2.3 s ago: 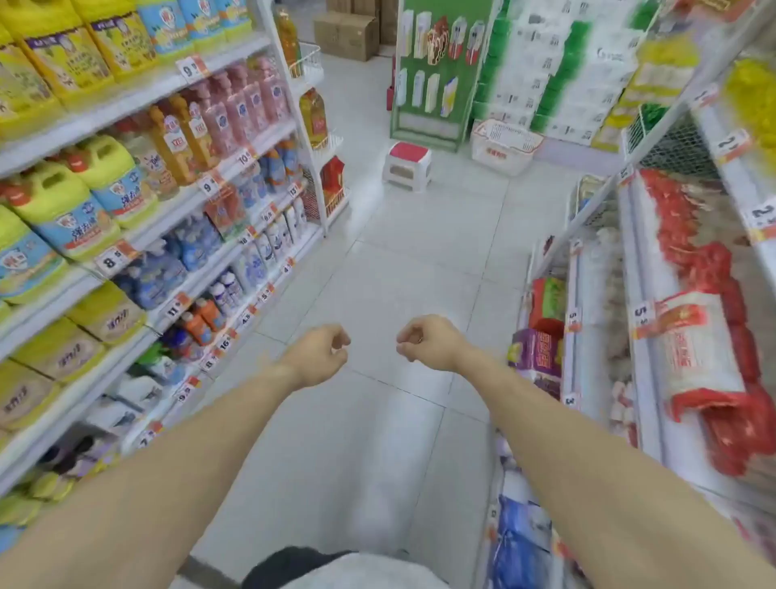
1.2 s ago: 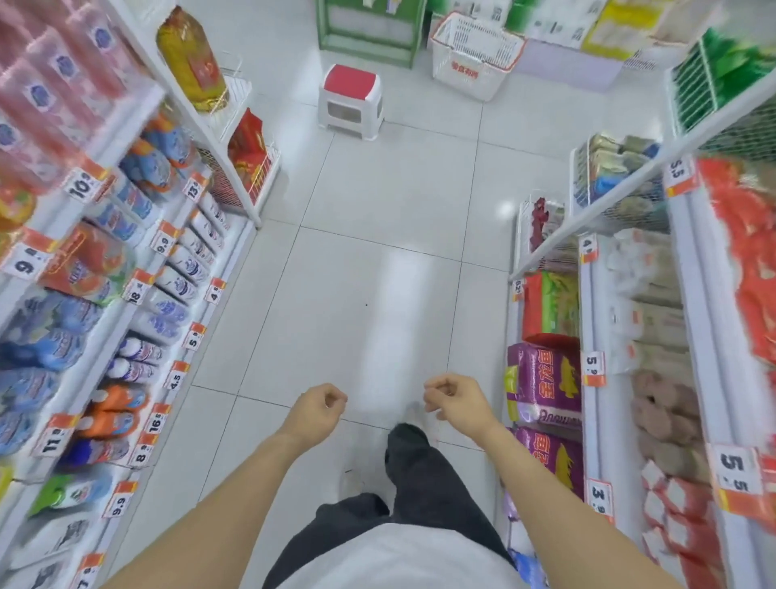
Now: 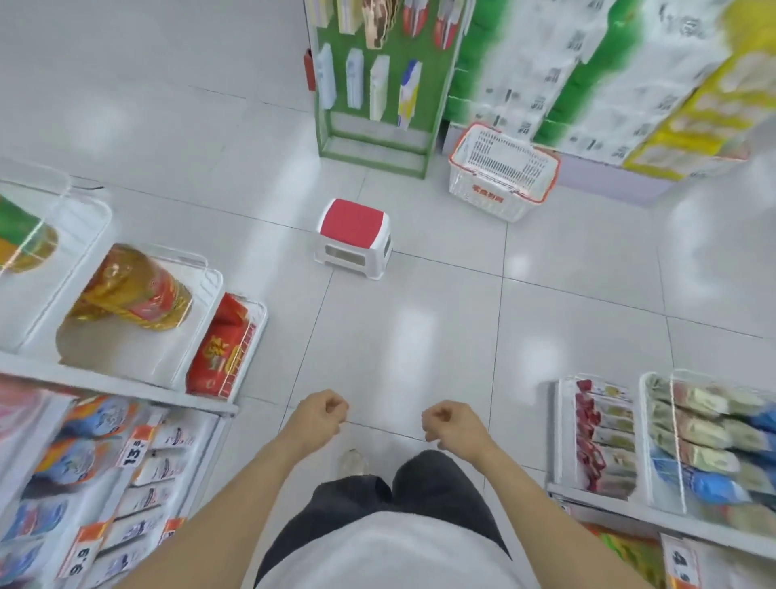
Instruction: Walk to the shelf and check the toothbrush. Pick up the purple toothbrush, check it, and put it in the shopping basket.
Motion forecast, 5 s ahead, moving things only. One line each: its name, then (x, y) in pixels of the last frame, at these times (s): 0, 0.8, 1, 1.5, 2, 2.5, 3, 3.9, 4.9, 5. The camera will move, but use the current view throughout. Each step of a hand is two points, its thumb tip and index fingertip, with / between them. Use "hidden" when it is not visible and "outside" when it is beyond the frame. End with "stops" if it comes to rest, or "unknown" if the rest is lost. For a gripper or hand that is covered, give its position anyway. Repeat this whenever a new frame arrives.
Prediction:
purple toothbrush in yellow and white pack: (321, 10) (321, 10) (321, 10) (321, 10) (321, 10) (321, 10) outside outside (334, 117) (334, 116)
left hand: (343, 405)/(346, 413) (340, 174)/(344, 179) (330, 143)/(333, 151) (329, 85)/(331, 93) (377, 38)/(379, 44) (362, 9)/(363, 15) outside (309, 25)/(311, 24) (332, 89)/(335, 90) (333, 87)/(336, 91)
right hand: (427, 421)/(424, 425) (399, 167)/(398, 166) (383, 148)/(381, 147) (369, 94)/(367, 91) (408, 61)/(406, 61) (386, 21)/(385, 20) (321, 10)/(326, 7) (319, 30)/(316, 32) (339, 84)/(343, 71) (339, 84)/(341, 77)

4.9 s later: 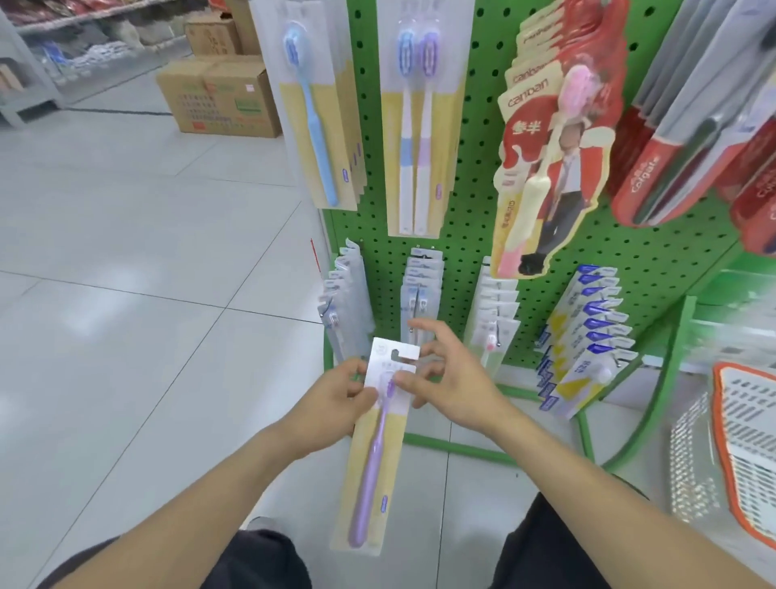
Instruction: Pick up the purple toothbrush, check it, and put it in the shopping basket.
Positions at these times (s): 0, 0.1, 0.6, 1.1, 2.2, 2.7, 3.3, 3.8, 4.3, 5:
purple toothbrush in yellow and white pack: (377, 447) (377, 446) (436, 447) (407, 439) (387, 384) (385, 383) (373, 343) (376, 339) (377, 318) (361, 329)
left hand: (372, 388)/(381, 383) (374, 380)/(382, 385) (420, 367)/(432, 354) (408, 361)/(419, 366) (366, 338)/(372, 336) (375, 354)/(384, 340) (357, 320)/(362, 316) (367, 370)/(371, 338) (369, 391)/(385, 370) (372, 380)/(357, 356)
right hand: (394, 377)/(405, 328) (393, 378)/(399, 350) (431, 383)/(431, 358) (417, 403)/(416, 370) (370, 350)/(375, 319) (384, 342)/(380, 308) (381, 343)/(383, 346) (383, 360)/(381, 347) (387, 371)/(377, 350) (370, 403)/(365, 368)

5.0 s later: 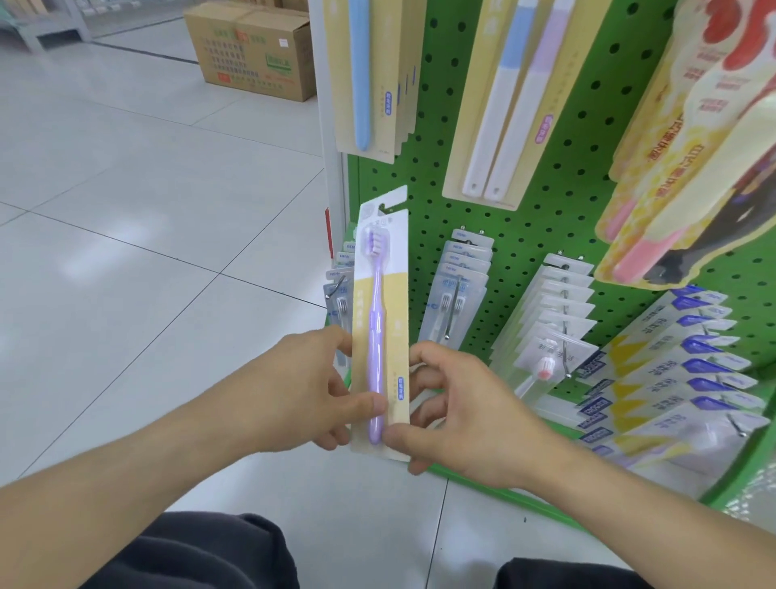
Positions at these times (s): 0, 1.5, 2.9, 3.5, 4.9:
purple toothbrush in yellow and white pack: (380, 324) (391, 382) (393, 445) (390, 455) (719, 587)
left hand: (389, 401)/(370, 361) (390, 444)/(405, 422) (384, 373)/(387, 342) (394, 387)/(412, 356) (745, 546)/outside
right hand: (381, 434)/(380, 382) (397, 416)/(403, 359) (402, 392)/(392, 384) (412, 363)/(428, 329) outside

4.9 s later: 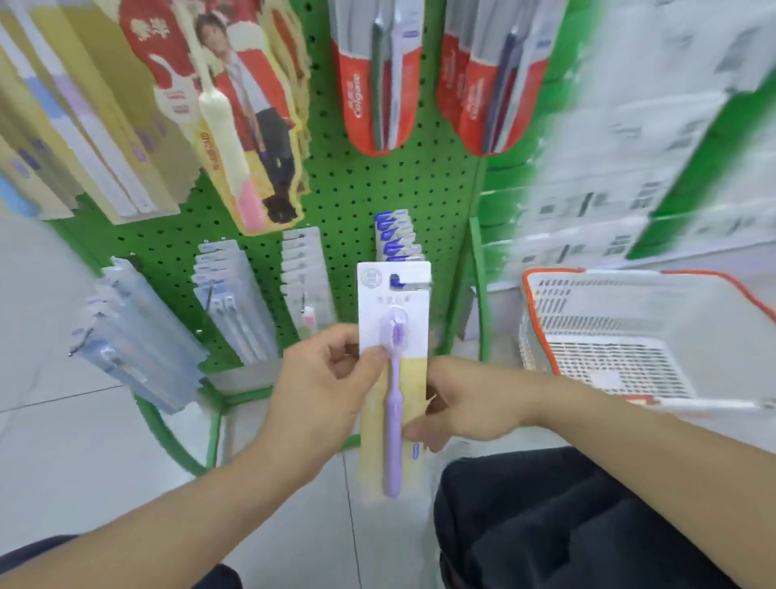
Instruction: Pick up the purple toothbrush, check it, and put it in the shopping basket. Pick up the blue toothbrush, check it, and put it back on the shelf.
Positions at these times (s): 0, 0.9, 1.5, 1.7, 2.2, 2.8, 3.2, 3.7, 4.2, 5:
purple toothbrush in yellow and white pack: (394, 383) (598, 341) (568, 383) (558, 387) (558, 387) hidden hidden hidden hidden hidden
blue toothbrush in yellow and white pack: (15, 188) (15, 188) (15, 188) (15, 188) (15, 188) (15, 188) (15, 188) outside outside (138, 492)
left hand: (380, 350)/(392, 346) (578, 394)/(581, 380) (576, 410)/(572, 398) (578, 419)/(574, 401) (473, 360)/(480, 369) (8, 292)/(7, 290) outside outside outside (121, 403)/(141, 404)
right hand: (407, 427)/(400, 427) (600, 336)/(613, 350) (559, 361)/(562, 367) (557, 354)/(555, 357) (497, 339)/(500, 350) (108, 318)/(100, 315) (73, 249)/(88, 226) (32, 223)/(38, 228) (32, 352)/(50, 350) (151, 410)/(155, 404)

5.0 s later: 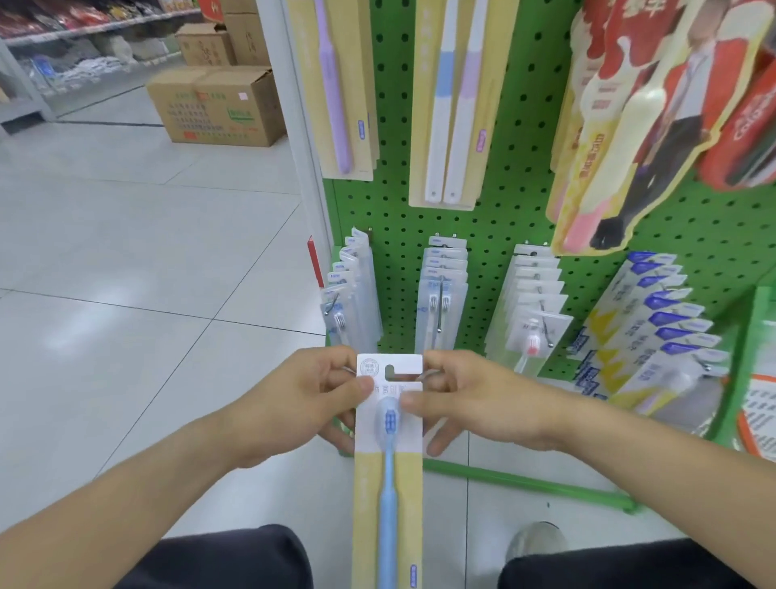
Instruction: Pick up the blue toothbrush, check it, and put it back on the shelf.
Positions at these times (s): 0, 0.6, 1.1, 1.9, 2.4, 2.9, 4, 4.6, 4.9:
blue toothbrush in yellow and white pack: (388, 488) (432, 460) (468, 451) (477, 410) (465, 387) (443, 358) (414, 336) (411, 328) (403, 327)
left hand: (370, 381)/(380, 387) (401, 332)/(401, 337) (408, 312)/(408, 317) (434, 344)/(447, 343) (422, 327)/(436, 315) (403, 304)/(414, 305) (408, 362)/(405, 335) (399, 374)/(397, 336) (415, 352)/(383, 319)
right hand: (398, 400)/(390, 391) (421, 327)/(416, 353) (420, 354)/(423, 327) (445, 346)/(451, 318) (448, 332)/(465, 300) (439, 355)/(434, 330) (439, 436)/(415, 322) (436, 395)/(440, 389) (433, 394)/(444, 394)

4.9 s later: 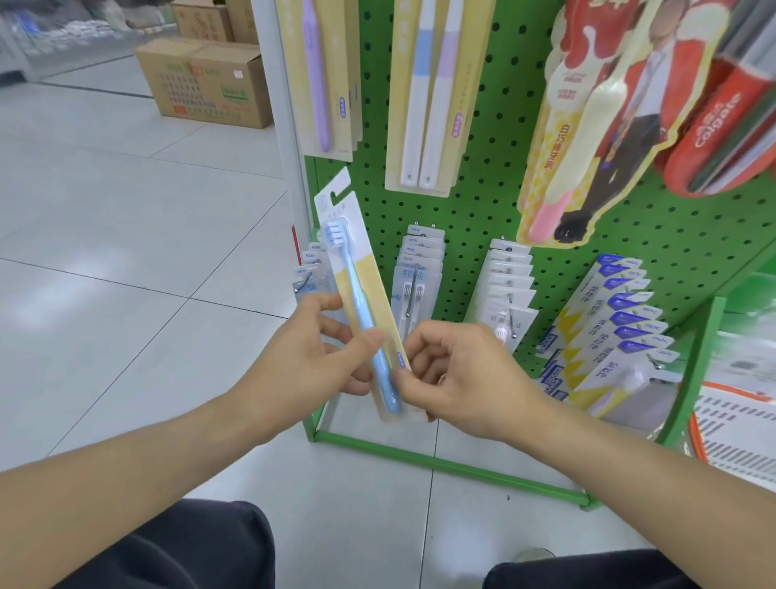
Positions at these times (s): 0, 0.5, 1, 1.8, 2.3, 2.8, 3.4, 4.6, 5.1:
blue toothbrush in yellow and white pack: (363, 301) (368, 315) (376, 327) (399, 385) (383, 414) (366, 420) (386, 402) (378, 335) (390, 371)
left hand: (379, 332)/(351, 299) (367, 342)/(380, 317) (366, 357)/(382, 320) (392, 402)/(410, 376) (391, 385)/(396, 373) (391, 330)/(377, 388) (389, 329)/(400, 366) (354, 303)/(373, 304) (344, 313)/(358, 293)
right hand: (394, 375)/(405, 376) (385, 400)/(393, 349) (384, 410)/(413, 330) (406, 327)/(401, 330) (390, 371)/(421, 300) (418, 304)/(406, 315) (401, 323)/(409, 318) (367, 392)/(374, 346) (384, 434)/(400, 366)

